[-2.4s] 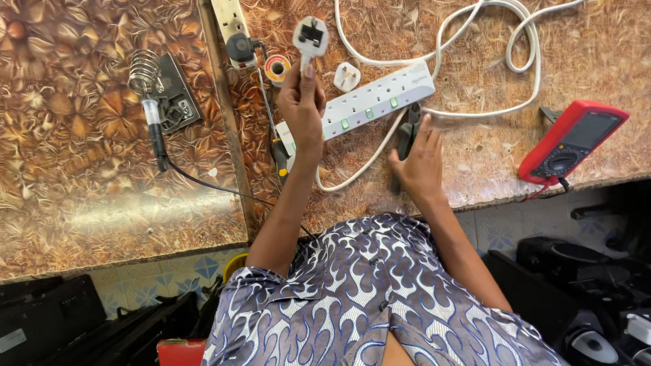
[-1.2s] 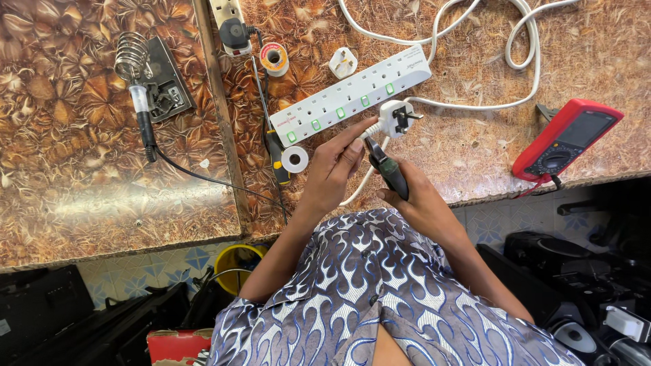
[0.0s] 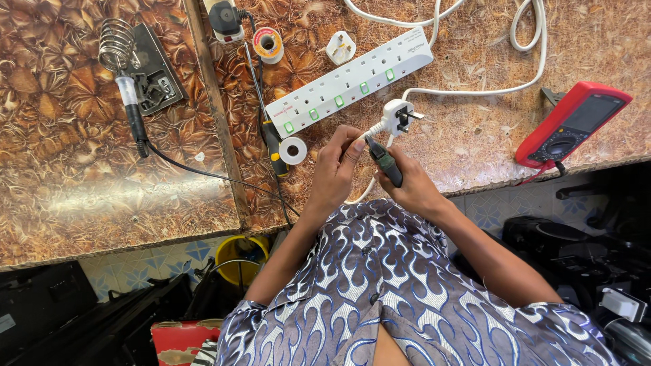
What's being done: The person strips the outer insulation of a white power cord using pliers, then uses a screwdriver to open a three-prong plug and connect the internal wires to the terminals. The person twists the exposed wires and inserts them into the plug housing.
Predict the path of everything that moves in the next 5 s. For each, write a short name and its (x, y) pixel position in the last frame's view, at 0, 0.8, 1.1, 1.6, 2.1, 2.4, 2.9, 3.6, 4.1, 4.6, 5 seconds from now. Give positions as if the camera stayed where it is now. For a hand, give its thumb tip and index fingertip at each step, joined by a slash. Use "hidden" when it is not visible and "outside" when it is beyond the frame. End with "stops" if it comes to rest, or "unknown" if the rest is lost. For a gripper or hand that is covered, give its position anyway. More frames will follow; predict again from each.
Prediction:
green-handled cutting pliers: (384, 162) (385, 154) (381, 154) (385, 145) (382, 139) (377, 137) (383, 148) (379, 151) (378, 154) (380, 154) (376, 148)
white three-prong plug with black face: (398, 117) (390, 109) (384, 107) (386, 99) (386, 96) (375, 93) (362, 105) (366, 99) (366, 105) (376, 104) (362, 108)
left hand: (360, 140)/(367, 145) (354, 135)/(363, 140) (348, 135)/(358, 138) (357, 126)/(364, 130) (353, 123)/(362, 125) (346, 118)/(354, 122) (344, 119)/(355, 127) (349, 122)/(358, 130) (348, 123)/(358, 131) (351, 125)/(360, 133) (347, 118)/(357, 128)
right hand: (379, 179)/(379, 165) (380, 169)/(385, 164) (381, 173)/(379, 162) (378, 166)/(380, 156) (378, 152)/(378, 148) (378, 163)/(373, 149) (381, 171)/(380, 134) (374, 171)/(372, 166) (372, 179)/(365, 162) (368, 172)/(369, 162) (372, 170)/(367, 157)

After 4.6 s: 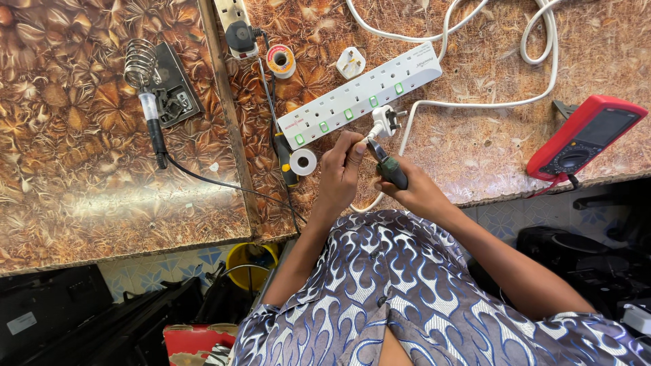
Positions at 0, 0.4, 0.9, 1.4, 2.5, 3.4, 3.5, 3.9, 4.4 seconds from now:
green-handled cutting pliers: (389, 168) (385, 161) (383, 161) (392, 157) (400, 158) (404, 147) (404, 148) (405, 146) (406, 136)
white three-prong plug with black face: (384, 121) (371, 124) (370, 121) (392, 155) stops
white power cord: (488, 106) (488, 106) (492, 103) (493, 104) (501, 120) (502, 128) stops
left hand: (360, 142)/(368, 150) (356, 135)/(366, 144) (353, 133)/(364, 142) (338, 134)/(354, 134) (366, 173)/(384, 173) (370, 176)/(382, 171) (371, 177)/(383, 173) (368, 170)/(381, 165) (373, 168)/(383, 157)
right hand: (377, 185)/(378, 176) (381, 183)/(375, 170) (373, 184)/(374, 170) (381, 181)/(373, 157) (402, 164)/(408, 123) (403, 129)/(405, 103) (403, 128)/(407, 102) (406, 133)/(403, 118) (413, 113)/(408, 93)

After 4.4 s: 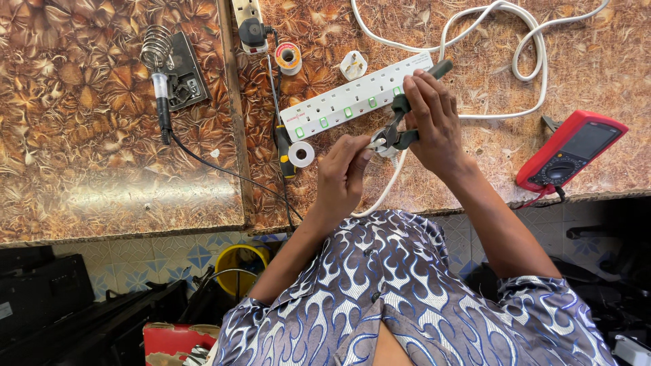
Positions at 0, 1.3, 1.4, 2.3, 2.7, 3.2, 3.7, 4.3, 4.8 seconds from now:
green-handled cutting pliers: (401, 122) (402, 136) (400, 127) (398, 147) (394, 173) (411, 188) (409, 202) (482, 150) (422, 184)
white power cord: (486, 117) (491, 118) (489, 118) (488, 121) (484, 117) (483, 114) (488, 124) (539, 124) (500, 120)
left hand: (368, 150)/(378, 140) (366, 147)/(371, 135) (361, 141)/(369, 132) (361, 145)/(374, 152) (363, 148)/(368, 164) (369, 146)/(382, 174) (362, 160)/(377, 189) (328, 139)/(354, 160) (363, 133)/(376, 125)
right hand: (409, 103)/(404, 79) (406, 121)/(400, 105) (405, 111)/(401, 92) (400, 144)/(384, 122) (371, 185)/(378, 166) (388, 153)/(379, 176) (391, 167)/(375, 186) (541, 79)/(478, 135) (413, 194)/(376, 167)

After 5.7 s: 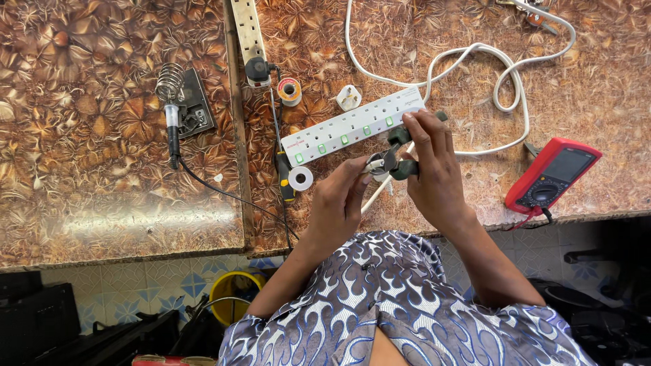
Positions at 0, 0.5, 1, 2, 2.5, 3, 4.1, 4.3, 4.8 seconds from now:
green-handled cutting pliers: (400, 150) (402, 169) (384, 187) (387, 190) (428, 146) (448, 161) (406, 174) (411, 170) (402, 170)
white power cord: (478, 153) (480, 154) (480, 149) (488, 167) (489, 167) (495, 149) (486, 149) stops
left hand: (364, 176)/(376, 160) (374, 191)/(382, 186) (359, 185)/(371, 208) (342, 191)/(361, 214) (344, 176)/(370, 198) (352, 172)/(366, 176) (364, 142)/(382, 141) (371, 142)/(381, 134) (375, 124)/(383, 131)
right hand: (405, 153)/(403, 115) (401, 168)/(388, 140) (358, 188)/(359, 172) (355, 173)/(372, 168) (391, 146)/(409, 116) (425, 179)/(428, 118) (411, 203)/(372, 170) (421, 198)/(377, 162) (410, 199)/(369, 169)

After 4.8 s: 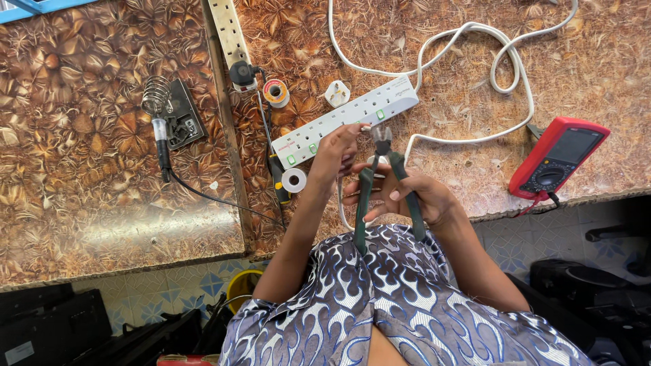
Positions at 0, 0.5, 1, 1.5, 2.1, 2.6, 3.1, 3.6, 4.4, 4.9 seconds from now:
green-handled cutting pliers: (387, 171) (403, 165) (390, 161) (393, 169) (391, 147) (394, 153) (385, 144) (382, 174) (388, 235) (399, 246)
white power cord: (474, 140) (473, 139) (474, 145) (472, 147) (472, 150) (470, 151) (470, 151) (463, 155) (446, 170) (455, 184)
left hand: (357, 124)/(369, 129) (346, 157)/(363, 152) (356, 177)/(373, 176) (359, 181)/(372, 183) (358, 184)/(370, 173) (358, 178)/(370, 164) (357, 180)/(372, 173) (346, 184)/(364, 190) (359, 240)/(360, 268) (338, 219)/(360, 249)
right hand: (396, 200)/(353, 171) (413, 186)/(398, 131) (406, 169)/(385, 124) (386, 156)/(379, 139) (384, 131)/(384, 114) (386, 130)/(382, 123) (386, 126)/(373, 108) (376, 165)/(363, 147) (373, 259)/(382, 248) (380, 218)/(376, 233)

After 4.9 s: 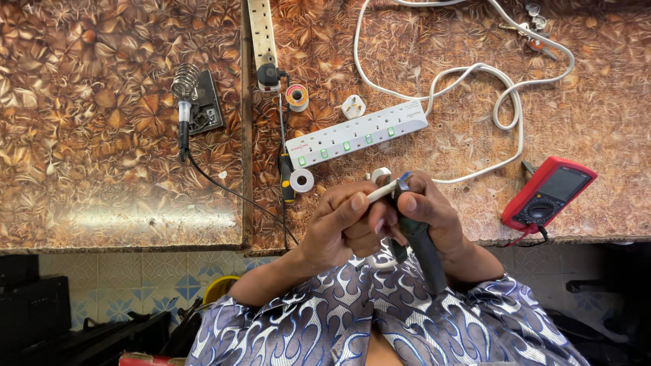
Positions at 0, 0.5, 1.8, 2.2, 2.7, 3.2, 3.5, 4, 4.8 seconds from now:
green-handled cutting pliers: (415, 232) (467, 208) (403, 185) (403, 188) (400, 189) (398, 188) (397, 190) (392, 188) (401, 187)
white power cord: (477, 174) (518, 162) (475, 151) (471, 153) (470, 152) (467, 152) (467, 154) (468, 153) (472, 153)
left hand: (365, 196)/(380, 228) (331, 211)/(347, 240) (373, 164)/(387, 168) (373, 171)/(383, 173) (371, 168)/(383, 178) (368, 168)/(382, 180) (364, 172)/(377, 189) (364, 170)/(378, 188) (362, 166)/(382, 178)
right hand: (403, 201)/(392, 220) (483, 166)/(433, 200) (393, 199)/(392, 161) (395, 201)/(390, 163) (392, 202)/(388, 163) (397, 202)/(388, 164) (397, 203)/(385, 166) (383, 189)/(381, 163) (393, 203)/(391, 173)

